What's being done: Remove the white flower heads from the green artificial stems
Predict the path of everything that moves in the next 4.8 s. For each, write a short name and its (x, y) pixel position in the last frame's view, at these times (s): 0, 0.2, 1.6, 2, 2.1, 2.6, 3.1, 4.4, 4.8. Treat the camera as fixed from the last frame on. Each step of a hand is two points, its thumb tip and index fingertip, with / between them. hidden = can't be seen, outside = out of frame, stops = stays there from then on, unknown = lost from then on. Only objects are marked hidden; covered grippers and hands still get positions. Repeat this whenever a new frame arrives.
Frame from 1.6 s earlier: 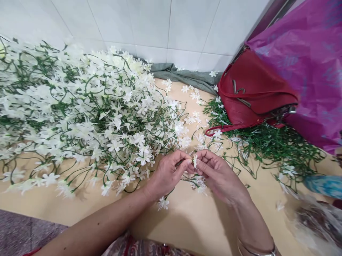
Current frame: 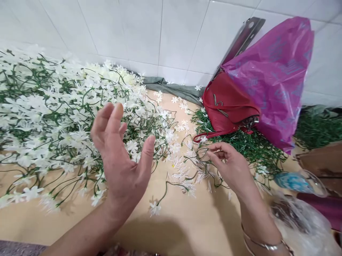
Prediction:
thin green artificial stem: hidden hidden (187, 176) (187, 177) (187, 177) (170, 168) (161, 170) (164, 165) (166, 166)
white artificial flower head: hidden hidden hidden hidden hidden (178, 163) (172, 161) (174, 158) (177, 158)
left hand: (155, 139)/(131, 105) (166, 161)/(169, 140) (182, 173)/(191, 172) (184, 175)/(186, 174) (184, 174)/(185, 174) (177, 166)/(178, 160) (174, 162)/(169, 166) (176, 155)/(173, 160) (178, 157)/(177, 161)
right hand: (205, 151)/(206, 150) (207, 149)/(204, 150) (193, 154)/(194, 157) (180, 140)/(177, 139) (177, 137)/(174, 139) (180, 160)/(182, 161) (185, 151)/(184, 154) (186, 161)/(183, 163) (183, 160)/(181, 163)

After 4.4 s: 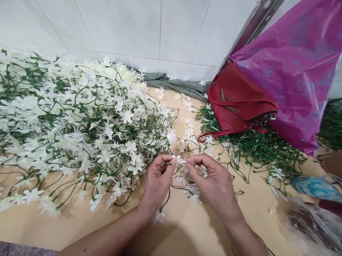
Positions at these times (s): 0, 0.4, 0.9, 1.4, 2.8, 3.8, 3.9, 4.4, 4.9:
thin green artificial stem: (166, 169) (168, 170) (168, 172) (171, 170) (183, 162) (186, 173) (186, 173) (186, 170) (184, 167)
white artificial flower head: (177, 160) (180, 161) (180, 160) (182, 160) (191, 162) (189, 167) stops
left hand: (179, 158)/(175, 162) (181, 160)/(179, 163) (179, 162)/(179, 164) (180, 163)/(181, 165) (181, 163)/(182, 162) (185, 169)/(185, 172) stops
right hand: (189, 164)/(186, 166) (186, 162)/(184, 166) (183, 161)/(182, 166) (184, 160)/(185, 155) (189, 161)/(190, 162) (187, 167)/(188, 169) (186, 167)/(187, 169) (185, 165)/(186, 166) (185, 163)/(186, 167)

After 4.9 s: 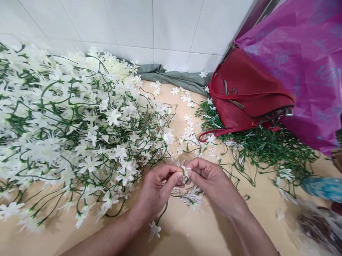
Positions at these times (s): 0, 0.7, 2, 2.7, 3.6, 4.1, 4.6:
left hand: (182, 172)/(184, 179) (181, 172)/(183, 177) (170, 168)/(176, 176) (176, 170)/(180, 164) (178, 171)/(180, 170) (175, 169)/(175, 172) (175, 165)/(174, 167)
right hand: (184, 169)/(185, 172) (184, 169)/(185, 173) (196, 157)/(193, 161) (190, 139)/(189, 138) (185, 171)/(186, 174) (189, 171)/(190, 174) (201, 125)/(200, 126)

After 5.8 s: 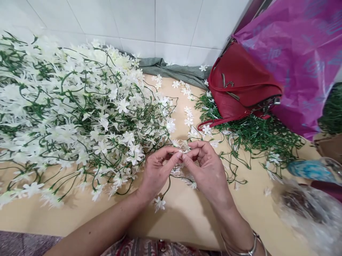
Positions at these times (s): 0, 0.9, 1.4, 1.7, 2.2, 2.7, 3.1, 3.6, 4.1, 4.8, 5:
white artificial flower head: (183, 151) (191, 156) (201, 160) (199, 162) (197, 154) (195, 156) (194, 157) (189, 155) stops
left hand: (181, 154)/(183, 153) (175, 150)/(180, 152) (190, 166)/(194, 153) (193, 165)/(196, 153) (184, 154)/(183, 157) (186, 154)/(184, 157) (187, 156)/(186, 158) (184, 155)/(184, 160) (184, 153)/(183, 159) stops
right hand: (182, 153)/(189, 145) (189, 155)/(190, 156) (203, 161)/(203, 164) (199, 161)/(199, 165) (196, 152)/(197, 154) (194, 155)/(195, 157) (191, 156)/(192, 158) (189, 155)/(190, 158) (185, 152)/(187, 156) (186, 152)/(187, 154) (188, 151)/(186, 150)

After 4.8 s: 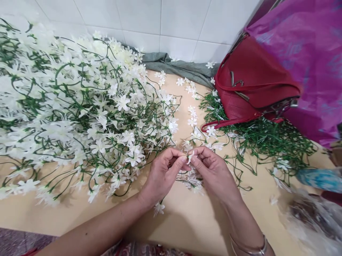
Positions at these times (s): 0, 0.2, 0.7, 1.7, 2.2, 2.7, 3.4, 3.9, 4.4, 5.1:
white artificial flower head: hidden hidden hidden hidden hidden hidden (198, 171) (187, 155) (189, 160) (190, 159)
left hand: (186, 156)/(185, 161) (185, 156)/(185, 159) (185, 157)/(185, 162) (183, 153)/(183, 154) (178, 161)/(185, 156) (178, 155)/(182, 140) (198, 170)/(195, 174) (186, 155)/(184, 155) (186, 160)/(191, 158) (187, 159)/(192, 156)
right hand: (189, 154)/(189, 156) (191, 154)/(189, 152) (188, 156)/(189, 159) (203, 157)/(199, 155) (217, 140)/(218, 138) (228, 133)/(224, 134) (210, 133)/(206, 134) (221, 151)/(223, 153) (189, 165)/(199, 166) (189, 163)/(199, 158)

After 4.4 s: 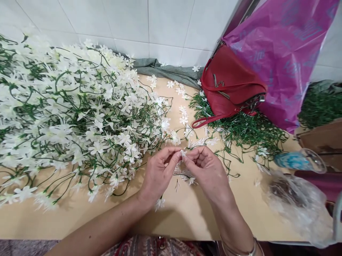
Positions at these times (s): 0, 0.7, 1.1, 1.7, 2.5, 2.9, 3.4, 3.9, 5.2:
white artificial flower head: (183, 154) (183, 153) (187, 153) (187, 153) (219, 148) (215, 148) (216, 148) (214, 147) (191, 158)
left hand: (180, 153)/(184, 152) (180, 153)/(185, 150) (183, 157)/(189, 154) (181, 156)/(184, 152) (189, 129)/(192, 126) (189, 121)/(189, 121) (193, 120)/(197, 120) (190, 133)/(192, 134) (185, 155)/(185, 158)
right hand: (183, 158)/(191, 158) (183, 156)/(191, 152) (184, 156)/(191, 149) (189, 152)/(189, 155) (218, 147)/(220, 150) (215, 147)/(217, 150) (215, 147)/(217, 150) (214, 147)/(216, 149) (192, 156)/(192, 158)

